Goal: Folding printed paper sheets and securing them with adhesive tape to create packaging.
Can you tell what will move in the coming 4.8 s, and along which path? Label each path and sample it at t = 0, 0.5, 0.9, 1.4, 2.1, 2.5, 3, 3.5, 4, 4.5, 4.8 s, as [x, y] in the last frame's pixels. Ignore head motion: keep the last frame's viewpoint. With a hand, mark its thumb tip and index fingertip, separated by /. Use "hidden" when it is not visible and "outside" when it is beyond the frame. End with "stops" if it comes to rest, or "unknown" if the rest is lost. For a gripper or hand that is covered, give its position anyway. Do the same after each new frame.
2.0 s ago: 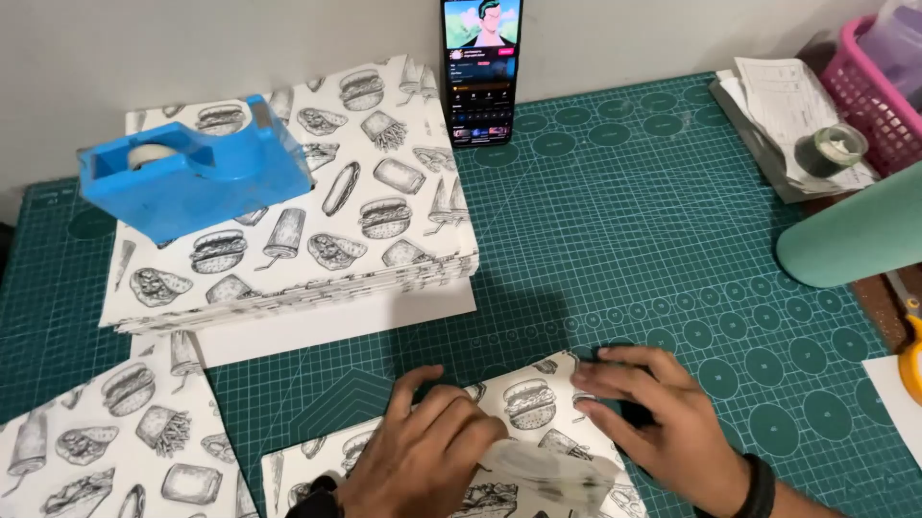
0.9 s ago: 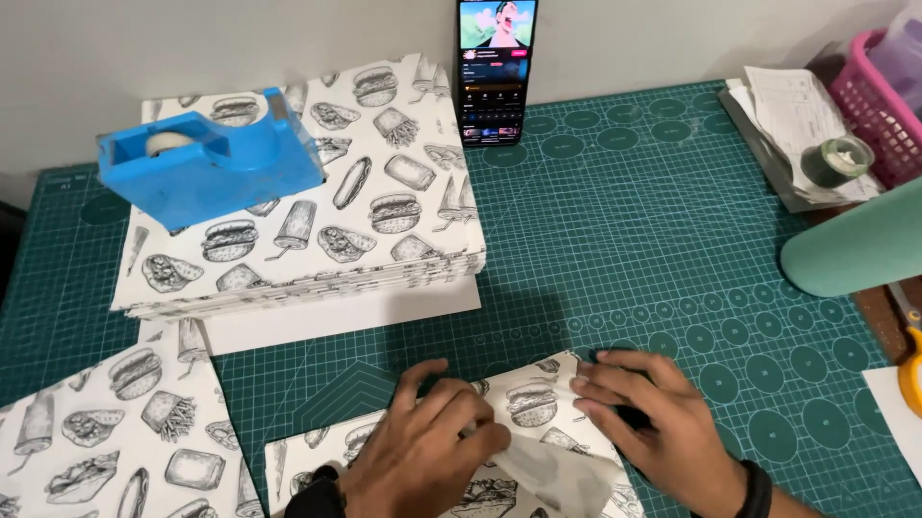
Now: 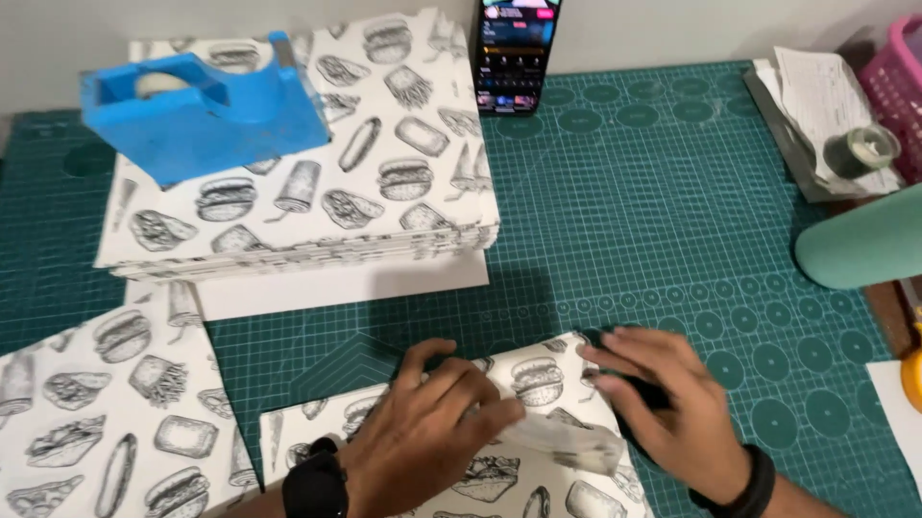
left hand: [484, 418]/[520, 401] [500, 418]/[518, 405] [493, 422]/[510, 423] [490, 415]/[515, 411] [496, 425]/[507, 395] [499, 422]/[499, 421] [492, 416]/[499, 414] stops
right hand: [602, 387]/[606, 339] [586, 393]/[592, 347] [599, 390]/[603, 352] [587, 389]/[596, 350] [598, 407]/[598, 386] [583, 395]/[590, 361] [584, 391]/[585, 362] [587, 393]/[592, 358] [585, 392]/[590, 356] [584, 395]/[601, 346] [602, 412]/[615, 383]

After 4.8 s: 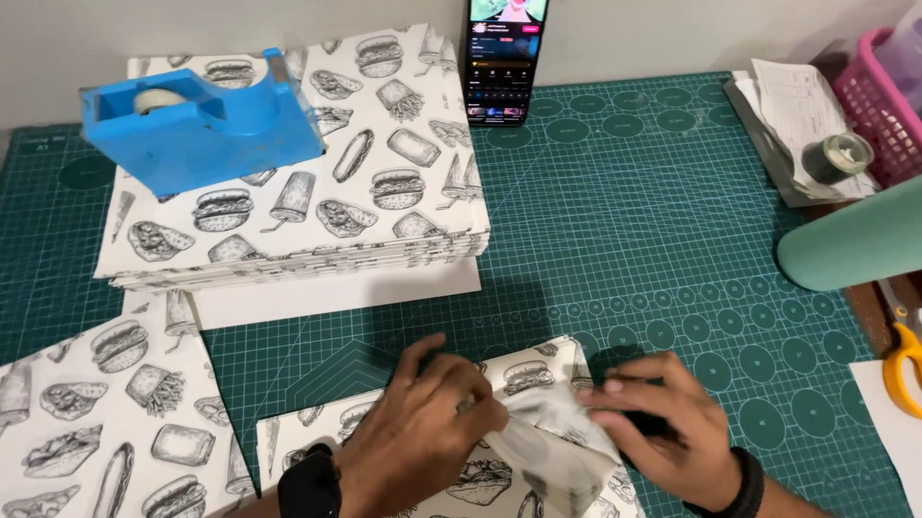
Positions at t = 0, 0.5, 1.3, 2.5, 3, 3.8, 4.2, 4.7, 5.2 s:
right hand: [595, 415]/[607, 387] [596, 416]/[608, 392] [577, 411]/[589, 364] [598, 419]/[606, 402] [600, 402]/[603, 390] [580, 395]/[582, 359] [613, 390]/[606, 366] [620, 404]/[611, 379] [614, 401]/[610, 374]

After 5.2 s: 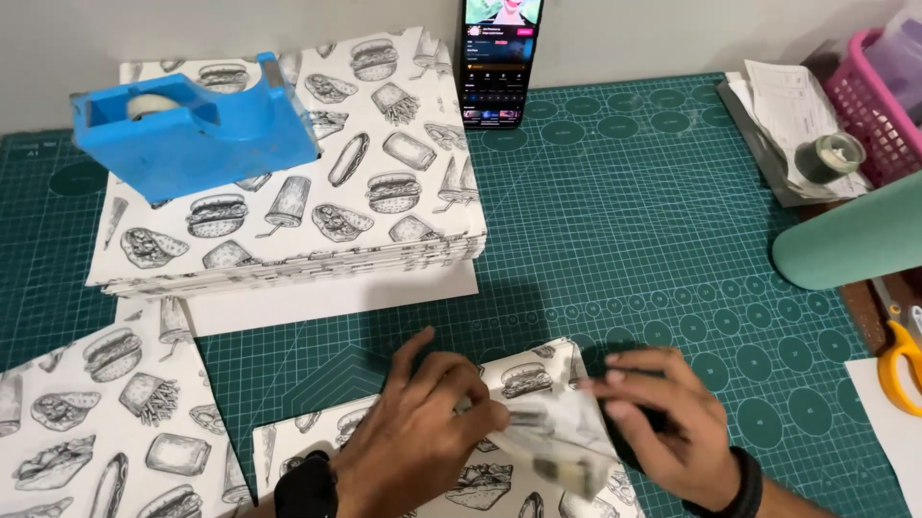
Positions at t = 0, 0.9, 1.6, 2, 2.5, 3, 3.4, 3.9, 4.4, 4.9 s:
left hand: [486, 427]/[494, 423] [489, 426]/[497, 419] [458, 417]/[502, 417] [477, 430]/[493, 424] [473, 417]/[495, 427] [473, 414]/[501, 410] [486, 421]/[496, 412] [491, 430]/[498, 417] stops
right hand: [613, 405]/[609, 377] [587, 412]/[596, 372] [599, 398]/[602, 356] [606, 407]/[609, 368] [606, 404]/[605, 374] [592, 399]/[600, 364] [581, 426]/[592, 370] [580, 408]/[593, 353] [577, 408]/[589, 368] [584, 407]/[595, 367]

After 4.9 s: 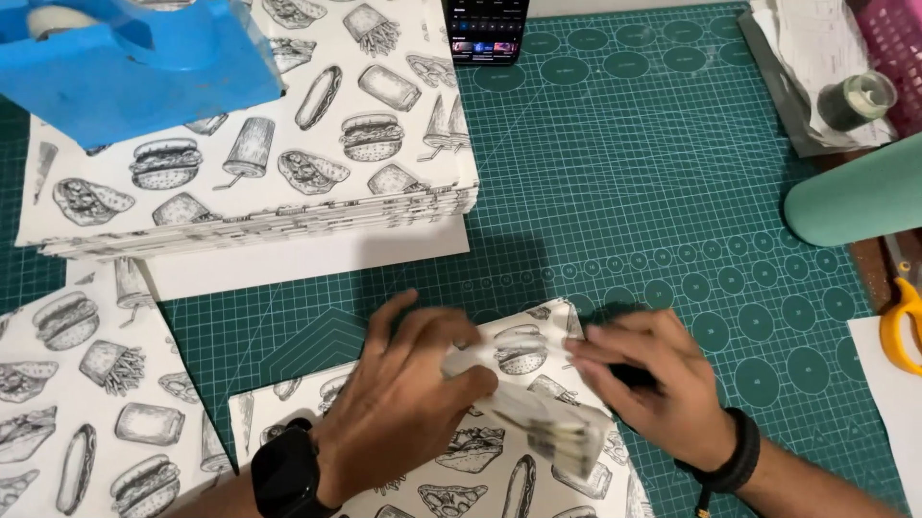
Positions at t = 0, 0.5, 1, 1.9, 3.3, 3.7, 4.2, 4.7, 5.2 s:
batch of food-print paper sheets: [464, 449] [463, 449] [465, 449] [467, 450] [469, 446] [470, 449] [465, 448] [464, 452] [425, 483]
left hand: [476, 394]/[483, 385] [481, 395]/[481, 383] [478, 393]/[479, 376] [469, 386]/[477, 388] [462, 384]/[482, 387] [459, 383]/[491, 383] [456, 381]/[485, 382] [471, 386]/[493, 384] [461, 390]/[480, 401]
right hand: [580, 369]/[594, 328] [579, 374]/[595, 342] [586, 377]/[601, 351] [574, 369]/[584, 332] [570, 366]/[579, 324] [586, 361]/[592, 314] [580, 361]/[592, 310] [634, 493]/[607, 370] [621, 434]/[628, 369]

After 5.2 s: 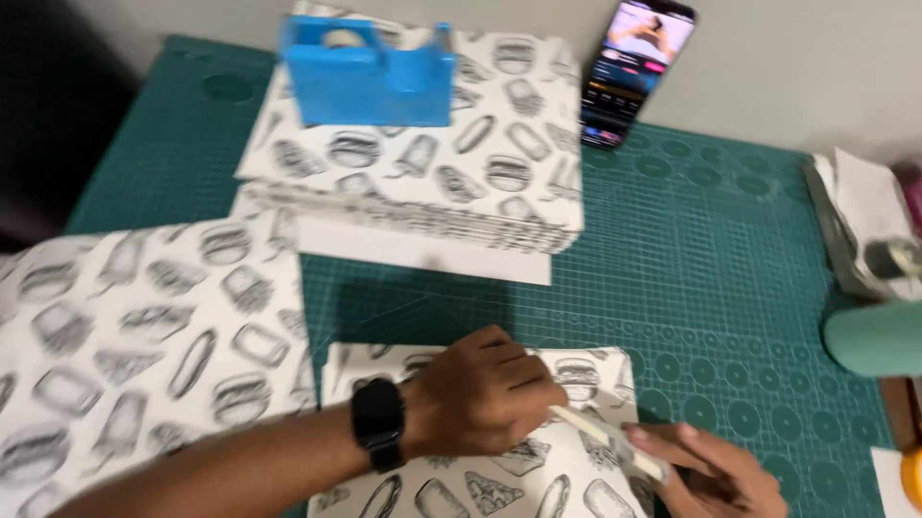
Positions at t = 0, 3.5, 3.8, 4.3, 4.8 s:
thin sheaf of food-print paper sheets: [144, 360] [156, 340] [140, 338] [153, 344] [169, 351]
batch of food-print paper sheets: [483, 468] [479, 426] [476, 443] [484, 458] [563, 465]
left hand: [541, 391]/[556, 404] outside outside unknown
right hand: [661, 476]/[681, 417] [613, 401]/[610, 384] [610, 411]/[609, 385] [608, 421]/[585, 387] [610, 419]/[583, 384]

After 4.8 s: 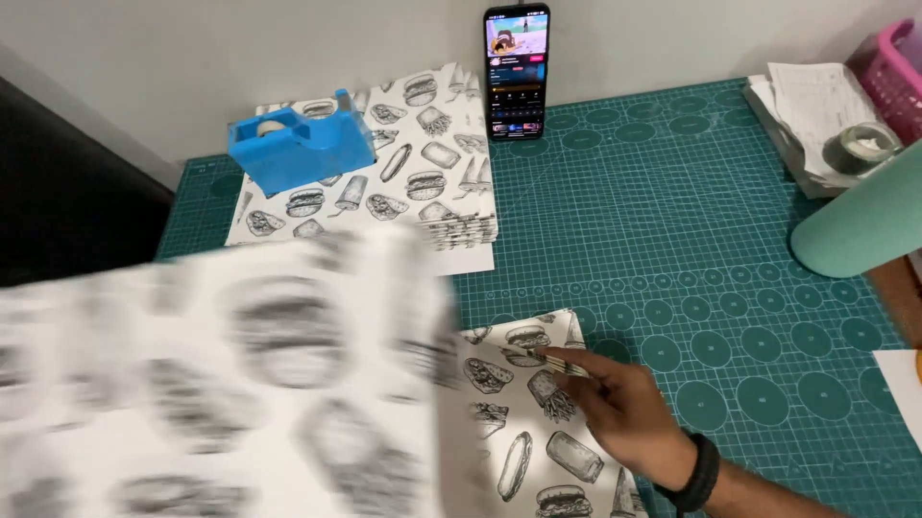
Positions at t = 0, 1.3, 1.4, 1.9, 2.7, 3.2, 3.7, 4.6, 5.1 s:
thin sheaf of food-print paper sheets: [216, 396] [455, 434] [460, 433] [484, 426] [423, 226] [412, 228] [431, 214] stops
left hand: [115, 419]/[97, 388] [333, 411]/[326, 402] [329, 412]/[320, 399] [330, 397]/[332, 373] [265, 303]/[249, 304] [282, 277]/[251, 239] [290, 243]/[258, 201] [308, 250]/[284, 225] [299, 244]/[290, 214]
right hand: [566, 379]/[540, 353] [563, 386]/[541, 358] [579, 382]/[557, 357] [613, 368]/[622, 354] [590, 217]/[598, 199] [557, 202]/[571, 169] [570, 176]/[585, 133] [561, 192]/[588, 161] [555, 191]/[556, 167]

